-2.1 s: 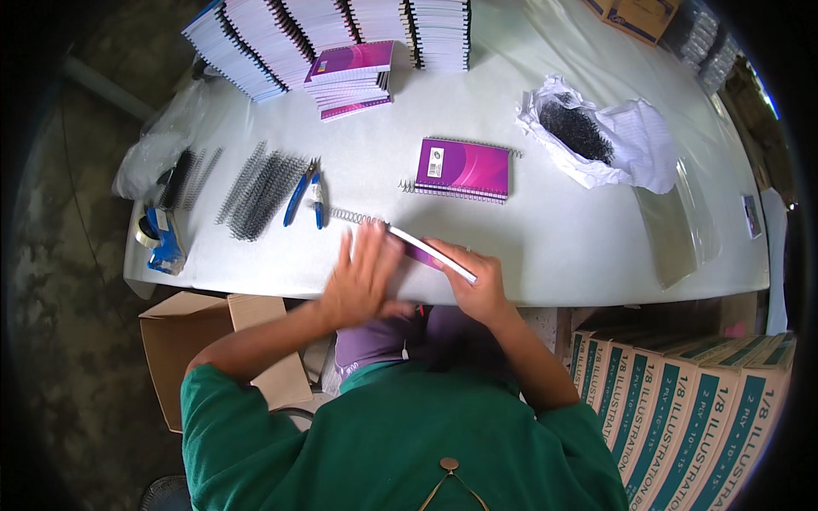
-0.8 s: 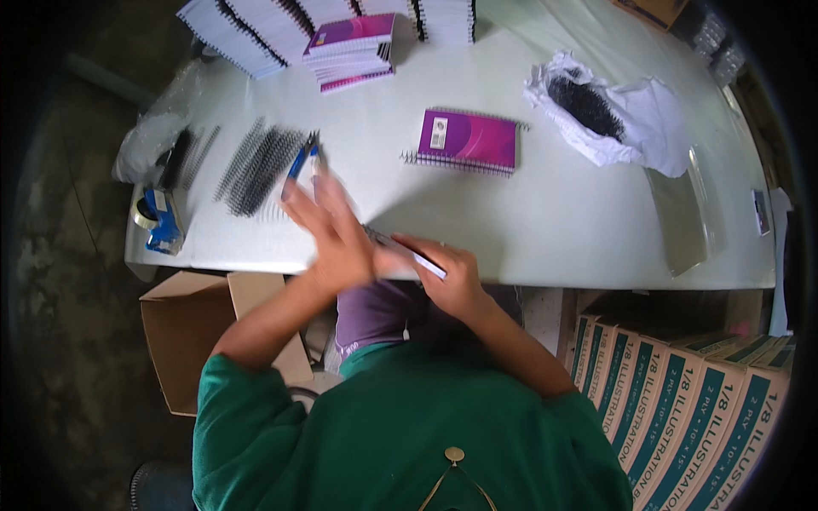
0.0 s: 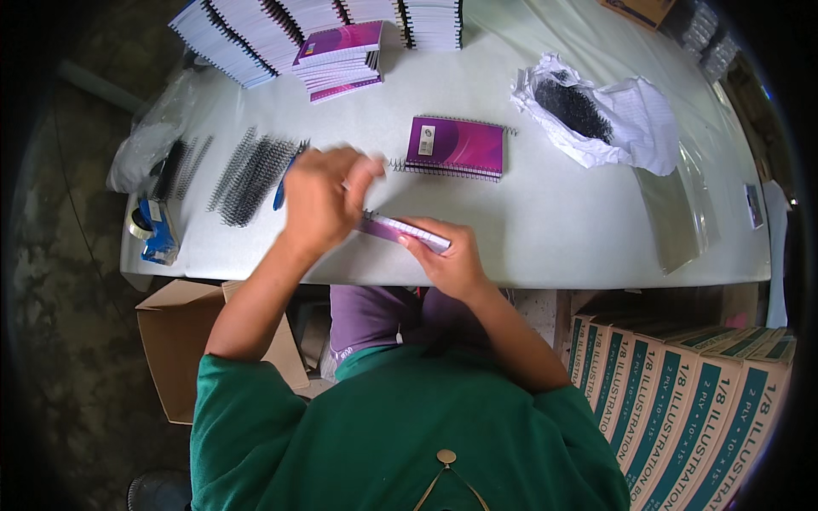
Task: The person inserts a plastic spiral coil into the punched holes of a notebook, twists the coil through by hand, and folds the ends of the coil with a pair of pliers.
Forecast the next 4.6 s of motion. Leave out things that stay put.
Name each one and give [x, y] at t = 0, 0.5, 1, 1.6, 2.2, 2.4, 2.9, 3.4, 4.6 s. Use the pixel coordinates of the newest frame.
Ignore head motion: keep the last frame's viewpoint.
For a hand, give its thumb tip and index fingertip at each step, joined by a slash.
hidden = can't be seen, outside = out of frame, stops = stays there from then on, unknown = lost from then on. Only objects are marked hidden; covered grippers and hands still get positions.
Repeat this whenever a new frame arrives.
purple notebook: [401, 233] [401, 249] [392, 252] [419, 242] [447, 207] [440, 103] [452, 141] stops
purple notebook: [340, 41] [340, 41] [340, 41] [340, 41] [340, 41] [340, 41] [340, 41] [348, 32] [395, 186]
black spiral coil: [366, 215] [365, 216] [376, 236] [395, 229] [443, 183] [469, 78] [460, 116] stops
left hand: [383, 164]/[363, 171] [414, 294]/[368, 199] [428, 301]/[387, 215] [424, 250]/[431, 224] [415, 219]/[417, 152] [454, 145]/[445, 110] [447, 174]/[417, 144] [350, 56]/[352, 43] [237, 142]/[233, 136]
right hand: [403, 241]/[394, 223] [405, 254]/[395, 227] [395, 261]/[386, 218] [407, 248]/[419, 191] [464, 209]/[486, 174] [518, 132]/[516, 115] [493, 156]/[496, 130] [490, 151]/[519, 127] [402, 204]/[387, 177]

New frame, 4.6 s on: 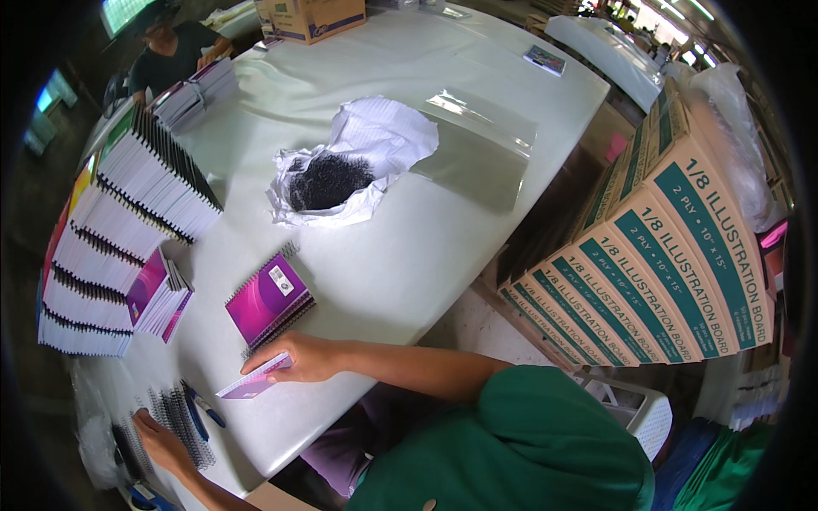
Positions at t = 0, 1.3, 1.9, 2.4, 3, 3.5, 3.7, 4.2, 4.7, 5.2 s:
purple notebook: [253, 378] [274, 370] [252, 358] [264, 382] [264, 388] [266, 388] [265, 389] [273, 394] [291, 430] [293, 438]
black spiral coil: hidden hidden [230, 401] [237, 403] [229, 422] [230, 424] [230, 424] [228, 402] [255, 415] [268, 427]
left hand: [149, 409]/[144, 405] [249, 416]/[259, 423] [225, 402]/[233, 399] [232, 385]/[255, 410] [225, 377]/[242, 414] [223, 376]/[241, 414] [224, 378]/[241, 415] [263, 398]/[234, 366] [336, 437]/[278, 415] [335, 428]/[263, 412]
right hand: [273, 379]/[247, 370] [270, 393]/[242, 382] [285, 375]/[258, 361] [302, 359]/[282, 350] [300, 362]/[277, 354] [301, 365]/[282, 356] [301, 363]/[279, 356] [307, 373]/[285, 365] [321, 405]/[290, 406] [314, 412]/[286, 411]

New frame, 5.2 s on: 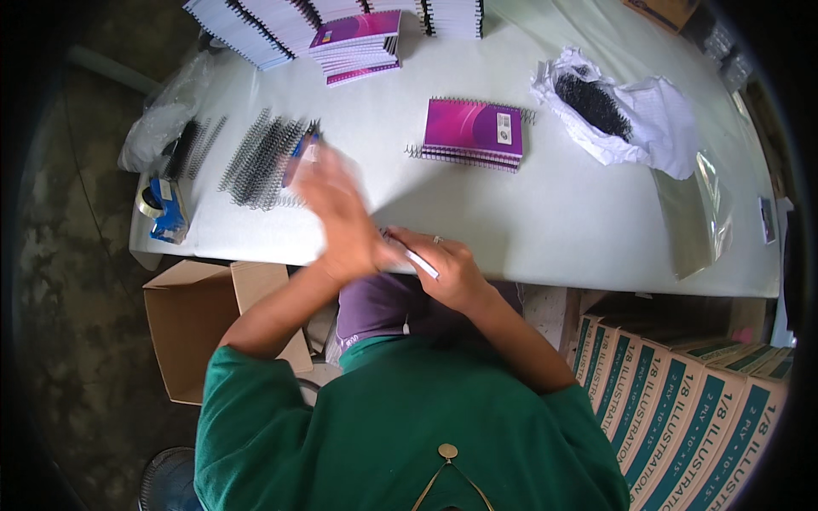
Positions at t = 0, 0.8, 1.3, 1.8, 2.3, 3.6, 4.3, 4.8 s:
purple notebook: [406, 253] [386, 224] [410, 228] [374, 213] [416, 223] [474, 104] [486, 129] [490, 135]
black spiral coil: [364, 224] [353, 204] [359, 208] [358, 202] [372, 205] [464, 122] [473, 153] [477, 158]
left hand: [417, 280]/[379, 207] [427, 257]/[428, 204] [411, 236]/[416, 214] [436, 270]/[433, 203] [417, 233]/[432, 206] [437, 146]/[439, 117] [450, 162]/[431, 115] [456, 178]/[458, 92]
right hand: [418, 250]/[402, 225] [409, 236]/[427, 173] [401, 230]/[398, 209] [408, 238]/[397, 217] [408, 230]/[399, 216] [510, 148]/[502, 127] [501, 170]/[534, 136] [500, 175]/[536, 134]

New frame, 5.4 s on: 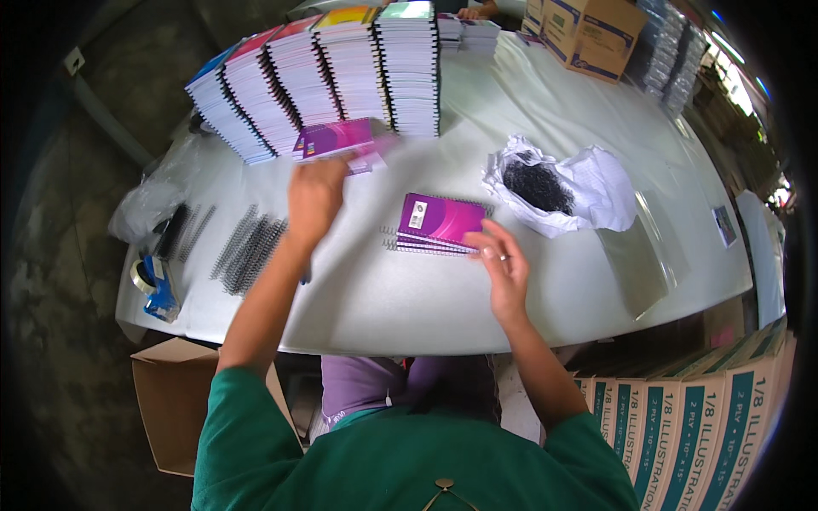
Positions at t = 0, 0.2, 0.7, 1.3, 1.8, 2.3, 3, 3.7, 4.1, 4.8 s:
purple notebook: [358, 153] [423, 294] [416, 281] [418, 277] [413, 292] [392, 331] [385, 338] [360, 304] [398, 316] [428, 183]
black spiral coil: hidden hidden [277, 235] [342, 270] [350, 268] [334, 295] [336, 313] [356, 295] [369, 300] [441, 166]
left hand: [344, 184]/[356, 165] [376, 287]/[378, 255] [290, 241]/[291, 231] [360, 263]/[355, 275] [377, 287]/[372, 232] [390, 381]/[359, 322] [392, 362]/[368, 316] [422, 355]/[415, 301] [406, 326]/[411, 308] [429, 219]/[424, 193]
right hand: [484, 246]/[483, 223] [444, 266]/[433, 243] [428, 290]/[424, 258] [432, 287]/[422, 267] [425, 301]/[416, 282] [403, 334]/[391, 315] [397, 343]/[382, 313] [384, 333]/[415, 266] [392, 317]/[420, 257] [492, 227]/[495, 209]

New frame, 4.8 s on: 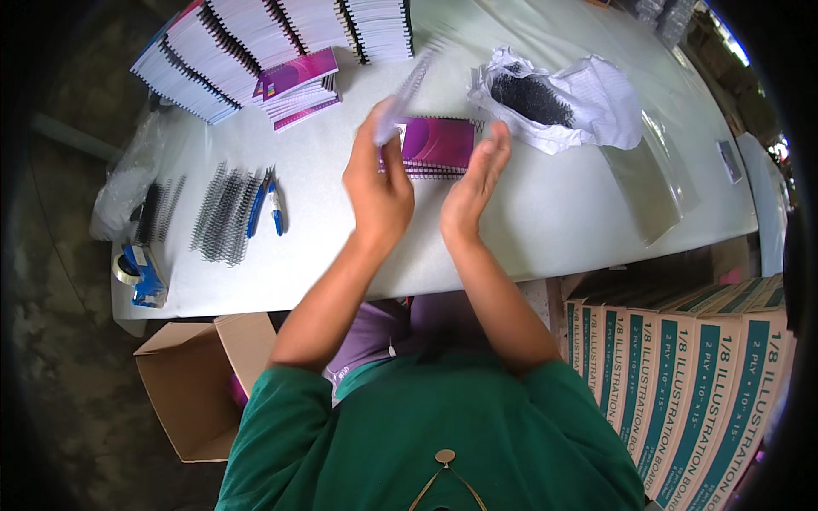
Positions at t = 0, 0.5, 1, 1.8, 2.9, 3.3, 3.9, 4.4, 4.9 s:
purple notebook: [403, 100] [419, 137] stops
purple notebook: [299, 73] [299, 73] [340, 83] [353, 208] [346, 218] [374, 263] [372, 287] [359, 267] [380, 260]
black spiral coil: [415, 79] [425, 114] stops
black spiral coil: hidden hidden hidden [273, 216] [268, 221] [286, 243] [325, 266] [340, 256] [335, 251]
left hand: [410, 140]/[400, 113] [388, 137]/[375, 147] [314, 117]/[327, 97] [276, 207]/[280, 205] [302, 232]/[295, 198] [356, 289]/[297, 227] [371, 306]/[299, 248] [407, 332]/[390, 276] [390, 268]/[394, 244]
right hand: [483, 143]/[486, 126] [469, 118]/[471, 122] [448, 124]/[426, 118] [368, 209]/[352, 184] [365, 226]/[350, 208] [388, 267]/[365, 245] [389, 287]/[362, 268] [378, 281]/[357, 250] [376, 262]/[370, 249]

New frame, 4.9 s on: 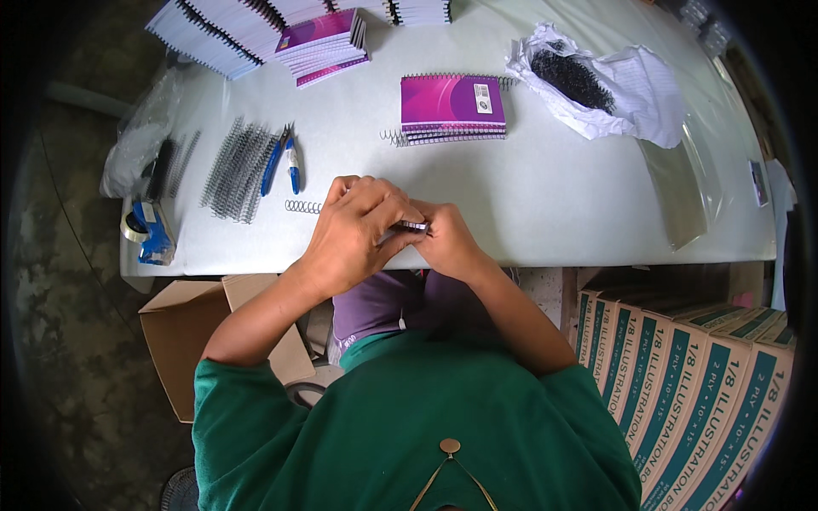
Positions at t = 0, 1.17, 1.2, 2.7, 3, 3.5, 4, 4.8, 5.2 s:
purple notebook: [399, 227] [409, 217] [414, 219] [452, 102] stops
purple notebook: [317, 31] [317, 31] [317, 31] [317, 31] [321, 28] [424, 172] stops
black spiral coil: [351, 215] [357, 204] [357, 203] [447, 125] [440, 125] stops
black spiral coil: hidden hidden hidden hidden hidden hidden [248, 169] [327, 173] [321, 169]
left hand: [410, 237]/[416, 212] [408, 227]/[419, 209] [408, 226]/[419, 209] [418, 138]/[399, 109] [342, 53]/[327, 23] [390, 181]/[401, 152] [265, 150]/[253, 155] [330, 154]/[329, 166] [339, 153]/[344, 166]
right hand: [395, 229]/[389, 215] [393, 219]/[384, 198] [394, 218]/[385, 197] [480, 135]/[493, 101] [485, 124]/[509, 86] [457, 144]/[431, 124] [434, 182]/[417, 160] [433, 178]/[421, 154] [434, 179]/[422, 154]

